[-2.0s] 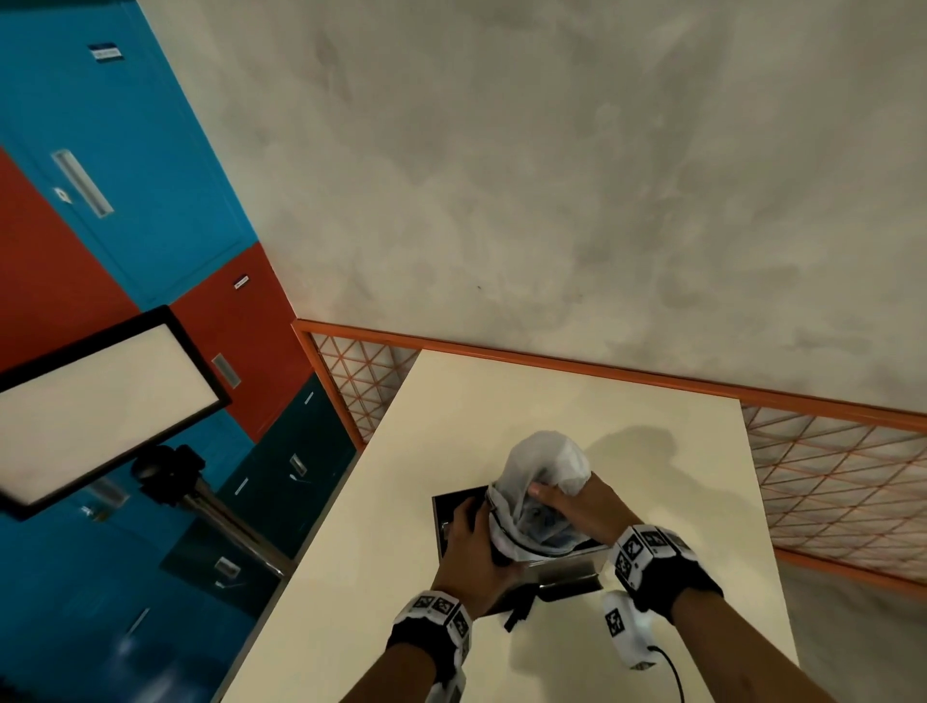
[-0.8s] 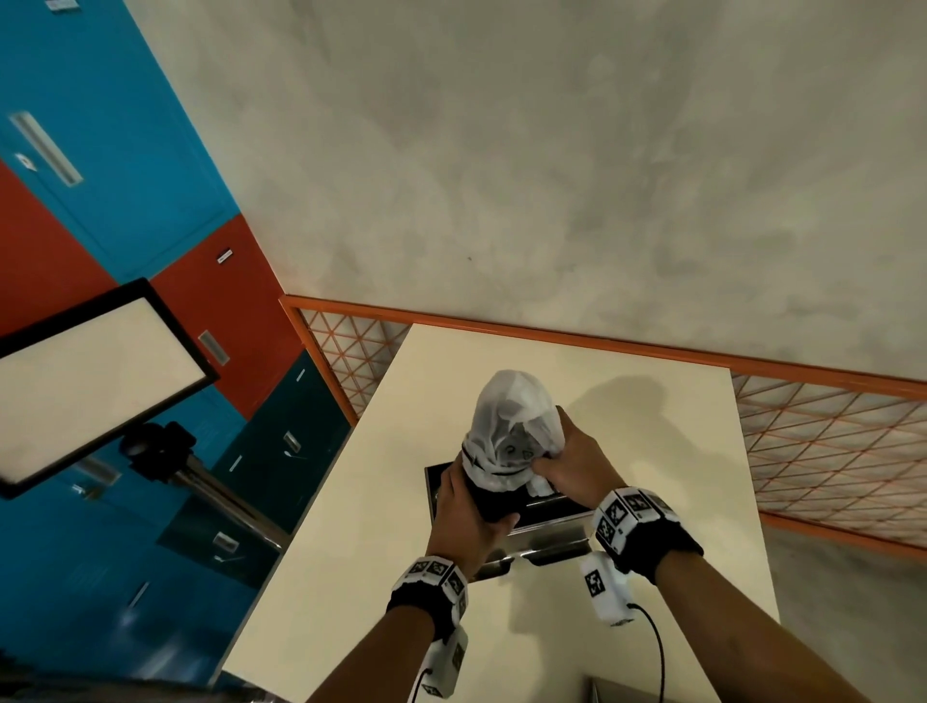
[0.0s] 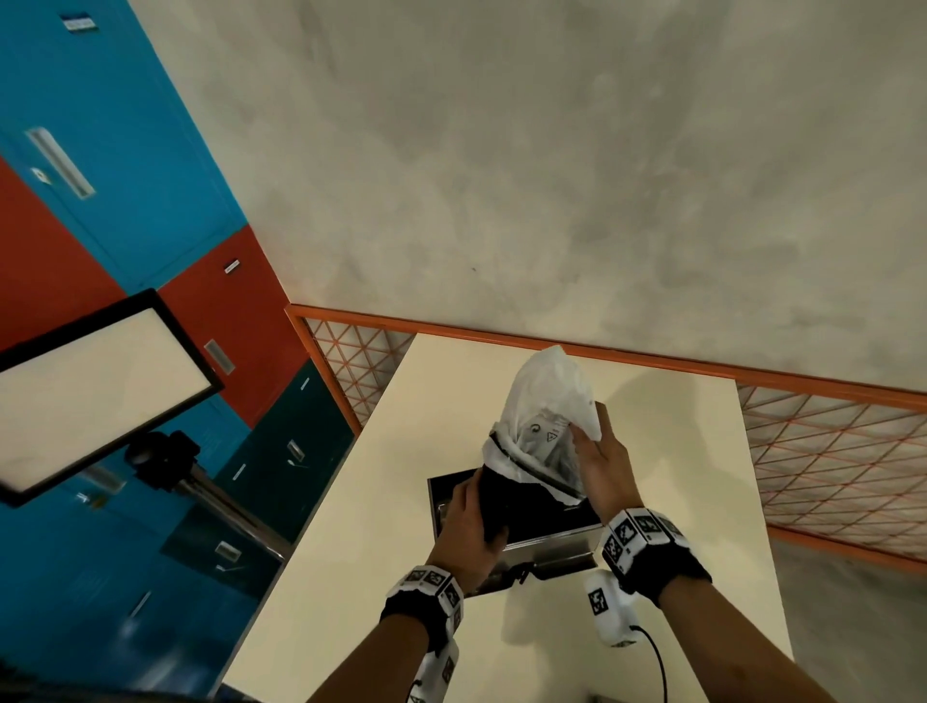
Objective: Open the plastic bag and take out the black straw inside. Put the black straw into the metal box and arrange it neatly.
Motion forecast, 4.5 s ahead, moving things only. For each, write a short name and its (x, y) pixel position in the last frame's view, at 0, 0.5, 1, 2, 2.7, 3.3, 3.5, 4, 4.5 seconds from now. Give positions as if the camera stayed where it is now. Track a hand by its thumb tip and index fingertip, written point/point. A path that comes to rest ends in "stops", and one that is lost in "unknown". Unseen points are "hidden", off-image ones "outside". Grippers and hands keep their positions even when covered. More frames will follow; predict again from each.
translucent white plastic bag: (543, 426) (496, 445) (542, 416) (558, 413) (517, 424) (571, 393) (587, 387) (606, 380) (510, 467)
bundle of black straws: (519, 503) (506, 521) (528, 505) (531, 496) (517, 507) (535, 492) (538, 489) (539, 487) hidden
left hand: (508, 525)/(487, 469) (507, 525)/(491, 466) (503, 514)/(494, 467) (504, 526)/(483, 469) (499, 514)/(489, 481) (510, 532)/(481, 469) (512, 534)/(480, 468) (505, 496)/(476, 462) (478, 461)/(467, 437)
right hand: (572, 423)/(568, 406) (509, 469)/(510, 447) (560, 435)/(557, 430) (562, 432)/(582, 413) (536, 448)/(528, 429) (585, 409)/(582, 392) (603, 402)/(602, 387) (621, 384)/(615, 378) (533, 420)/(514, 432)

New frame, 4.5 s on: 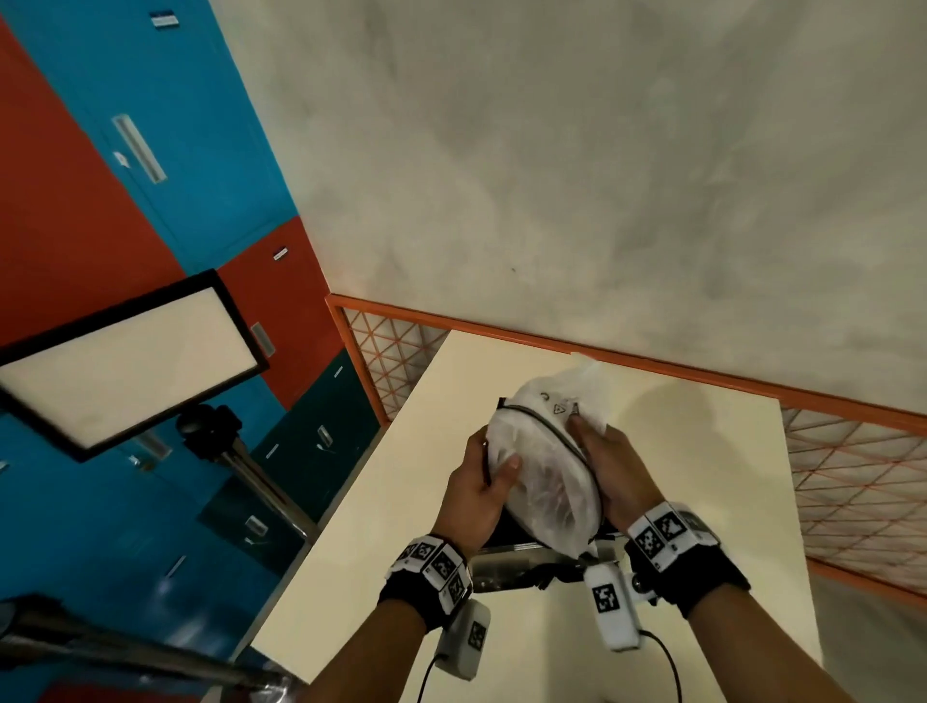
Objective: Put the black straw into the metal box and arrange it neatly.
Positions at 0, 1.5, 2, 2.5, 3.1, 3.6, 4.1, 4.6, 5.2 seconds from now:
translucent white plastic bag: (547, 464) (400, 604) (394, 609) (404, 599) (399, 589) (360, 599) stops
bundle of black straws: hidden (549, 494) (549, 494) (549, 494) (549, 494) (548, 493) (572, 492) (570, 486) (569, 478)
left hand: (514, 456)/(503, 432) (298, 678)/(318, 618) (319, 626)/(314, 607) (378, 664)/(367, 605) (370, 612)/(359, 570) (490, 552)/(470, 485) (562, 552)/(513, 463) (554, 545)/(515, 466) (556, 525)/(524, 465)
right hand: (571, 420)/(550, 431) (426, 594)/(445, 598) (404, 605)/(395, 562) (411, 665)/(402, 593) (405, 624)/(397, 583) (528, 563)/(524, 566) (580, 560)/(609, 522) (551, 539)/(565, 503) (557, 506)/(552, 490)

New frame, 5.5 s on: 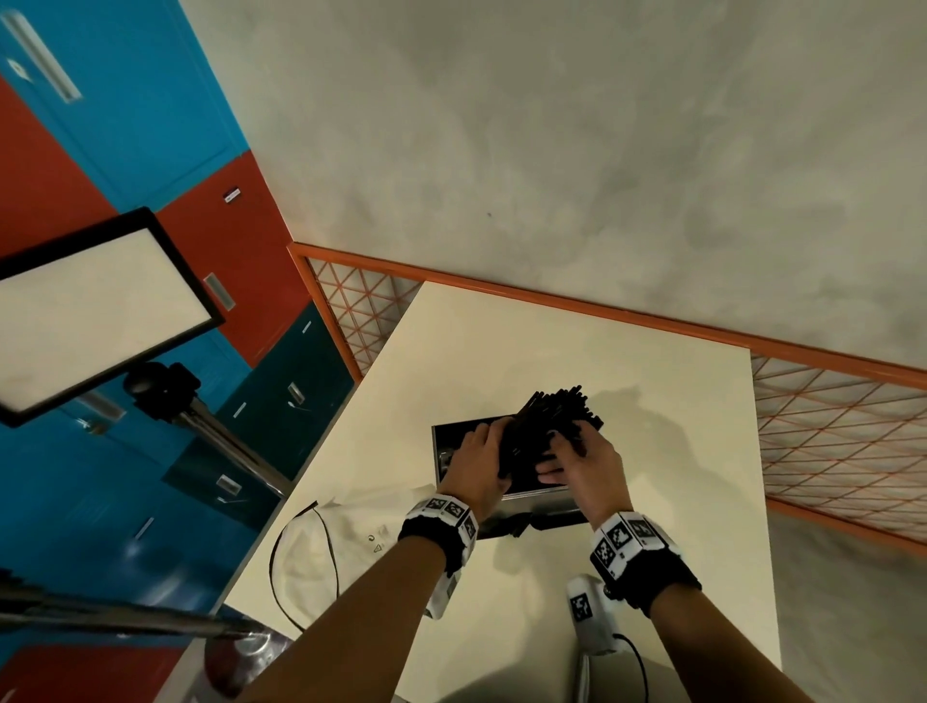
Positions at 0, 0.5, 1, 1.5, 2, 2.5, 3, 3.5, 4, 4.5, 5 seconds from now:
left hand: (508, 476)/(508, 417) (519, 476)/(496, 417) (528, 481)/(493, 420) (528, 481)/(493, 420) (528, 481)/(494, 419) (530, 484)/(489, 416) (534, 468)/(500, 408) (506, 467)/(503, 404) (513, 447)/(519, 384) (508, 464)/(503, 415) (522, 455)/(510, 431)
right hand: (557, 434)/(553, 426) (624, 432)/(623, 417) (574, 461)/(588, 446) (563, 468)/(582, 446) (539, 475)/(561, 437) (551, 468)/(552, 438) (553, 434)/(551, 414) (562, 412)/(558, 408) (590, 396)/(582, 383) (579, 402)/(571, 389) (598, 394)/(588, 380)

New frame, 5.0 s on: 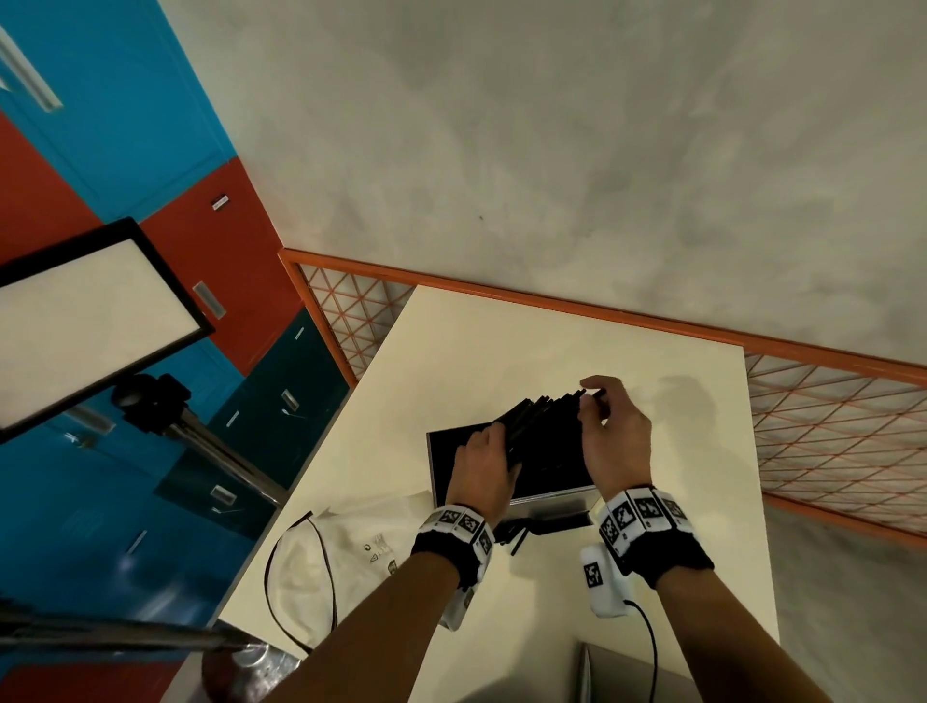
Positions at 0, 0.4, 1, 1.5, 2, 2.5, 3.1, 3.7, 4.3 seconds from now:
left hand: (518, 461)/(505, 436) (526, 464)/(525, 427) (520, 491)/(503, 417) (515, 475)/(495, 428) (506, 479)/(494, 428) (513, 489)/(499, 422) (501, 468)/(489, 426) stops
right hand: (592, 399)/(582, 384) (600, 395)/(586, 393) (580, 485)/(581, 489) (546, 495)/(559, 493) (521, 486)/(536, 483) (521, 466)/(520, 453) (587, 455)/(580, 457) (542, 488)/(557, 467) (540, 476)/(555, 474)

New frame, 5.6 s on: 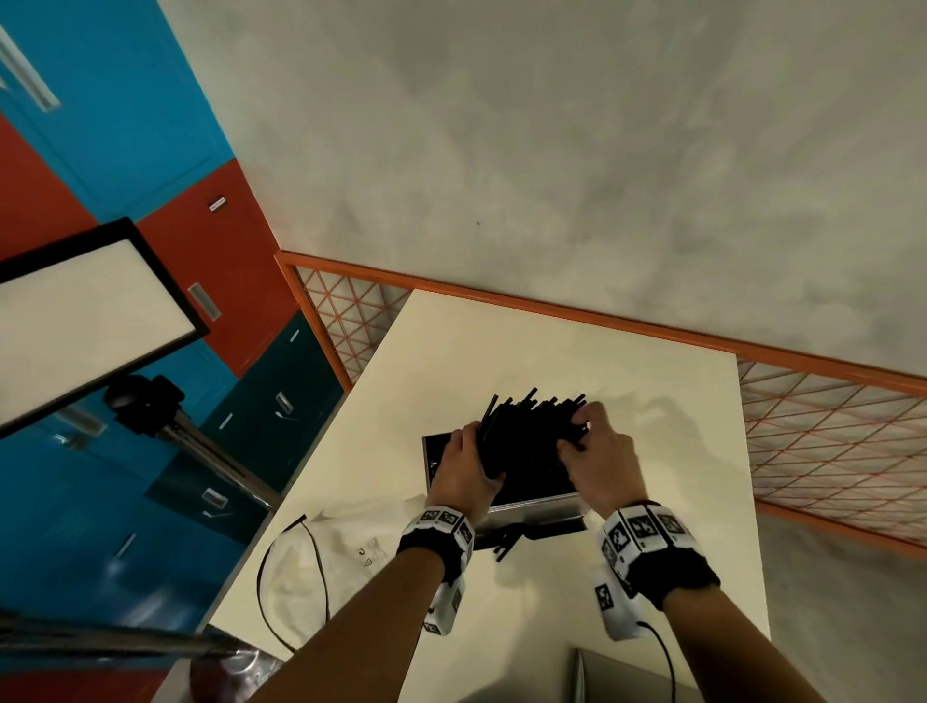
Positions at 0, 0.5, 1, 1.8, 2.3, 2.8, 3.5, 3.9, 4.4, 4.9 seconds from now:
bundle of black straws: (527, 446) (535, 439) (533, 440) (533, 440) (533, 441) (531, 438) (535, 439) (533, 443) (537, 446) (546, 449)
left hand: (505, 473)/(481, 425) (505, 473)/(481, 428) (505, 476)/(481, 429) (501, 477)/(483, 428) (500, 478)/(483, 430) (498, 479)/(482, 430) (507, 485)/(488, 425) (517, 495)/(492, 426) (535, 498)/(502, 428) (535, 511)/(504, 428)
right hand: (564, 442)/(572, 426) (525, 477)/(543, 488) (526, 482)/(538, 491) (550, 518)/(529, 447) (572, 514)/(542, 469) (523, 491)/(529, 504) (538, 495)/(521, 491) (546, 480)/(536, 472) (552, 470)/(551, 460) (610, 466)/(601, 472)

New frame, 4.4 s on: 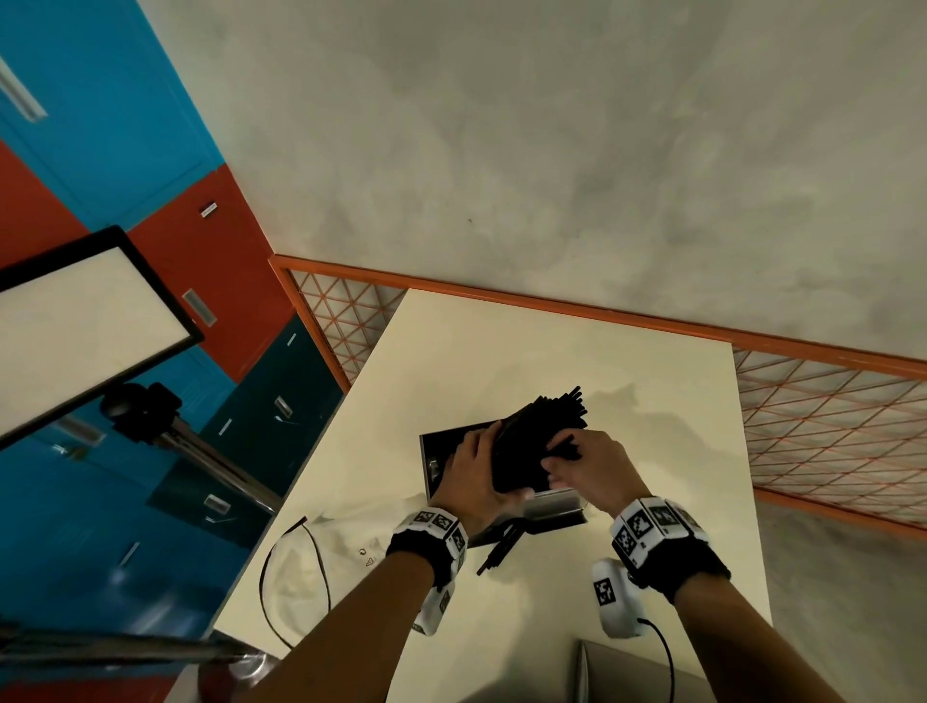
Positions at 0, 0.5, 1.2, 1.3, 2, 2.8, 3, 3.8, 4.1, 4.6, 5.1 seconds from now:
rectangular metal box: (510, 488) (510, 488) (510, 483) (509, 478) stops
few loose black straws: (500, 549) (500, 549) (500, 549) (500, 549) (487, 548) (489, 563) (480, 561) (490, 566) (494, 568) (496, 570) (503, 570)
left hand: (533, 493)/(498, 424) (534, 505)/(501, 424) (524, 506)/(489, 416) (520, 498)/(490, 409) (512, 486)/(482, 406) (514, 492)/(483, 410) (513, 491)/(483, 409) (515, 495)/(484, 412) stops
right hand: (549, 464)/(547, 454) (607, 458)/(598, 464) (575, 526)/(568, 534) (541, 541)/(542, 555) (492, 524)/(491, 531) (507, 512)/(494, 524) (506, 514)/(497, 517) (506, 511)/(499, 524) (496, 535)/(494, 532) stops

